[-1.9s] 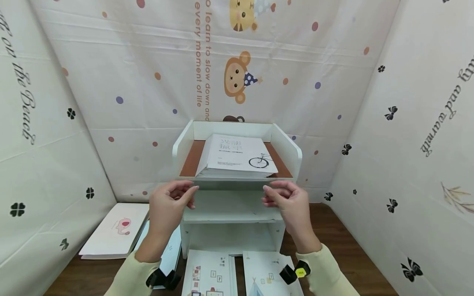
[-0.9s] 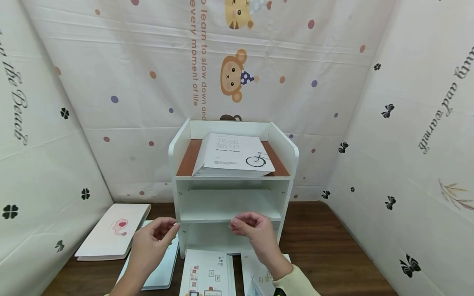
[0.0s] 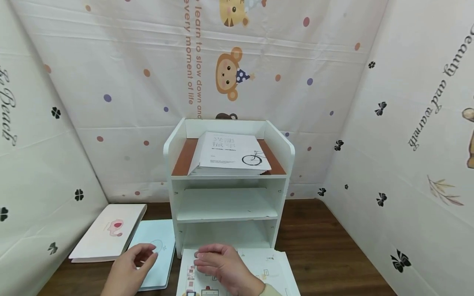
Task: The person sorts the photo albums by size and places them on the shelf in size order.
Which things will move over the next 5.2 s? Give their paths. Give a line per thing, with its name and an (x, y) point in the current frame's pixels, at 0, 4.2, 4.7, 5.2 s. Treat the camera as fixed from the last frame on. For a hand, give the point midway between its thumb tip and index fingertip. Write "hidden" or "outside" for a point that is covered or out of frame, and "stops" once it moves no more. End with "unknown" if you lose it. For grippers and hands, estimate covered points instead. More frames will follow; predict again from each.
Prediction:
right hand: (198, 256) (156, 260) stops

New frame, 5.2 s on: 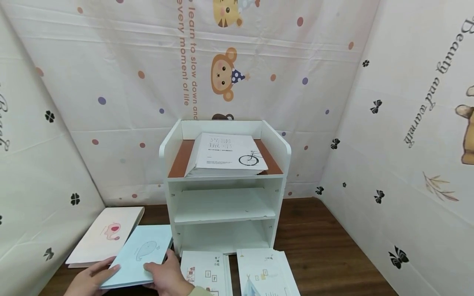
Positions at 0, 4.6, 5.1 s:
light blue whale photo album: (142, 253) (127, 269) (136, 265)
right hand: (152, 261) (159, 288) (170, 286)

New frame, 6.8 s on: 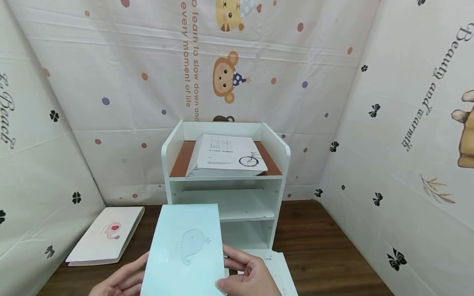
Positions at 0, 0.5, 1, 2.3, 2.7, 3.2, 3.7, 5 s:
light blue whale photo album: (186, 251) (198, 247) (199, 245) (199, 226) (199, 219) (198, 218) (199, 219) (200, 208)
right hand: (219, 266) (231, 265) (230, 260) (225, 239) (225, 230) (224, 229) (223, 237) (222, 226)

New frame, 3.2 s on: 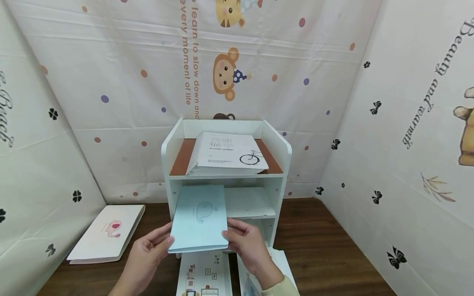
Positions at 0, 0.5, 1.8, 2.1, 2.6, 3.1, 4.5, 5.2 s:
light blue whale photo album: (199, 216) (200, 217) (201, 206) (201, 205) (201, 201) stops
left hand: (172, 231) (173, 240) (176, 228) (174, 230) (175, 225) (176, 222) (169, 232) (146, 242)
right hand: (225, 227) (224, 235) (222, 224) (223, 230) (223, 224) (221, 222) (209, 236) (183, 249)

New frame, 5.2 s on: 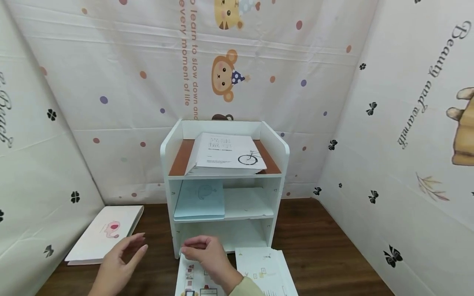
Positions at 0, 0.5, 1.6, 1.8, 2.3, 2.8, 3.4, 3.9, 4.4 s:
pale pink elephant photo album: (107, 234) (107, 234) (107, 234) (107, 234) (112, 231) (112, 229) (112, 228) (114, 228) (115, 225)
left hand: (145, 242) (119, 243) (83, 249) (81, 249) (78, 249) (79, 245) (76, 243) (78, 247) (85, 245)
right hand: (182, 249) (171, 244) (137, 251) (136, 248) (134, 244) (129, 242) (124, 240) (123, 238) (124, 236)

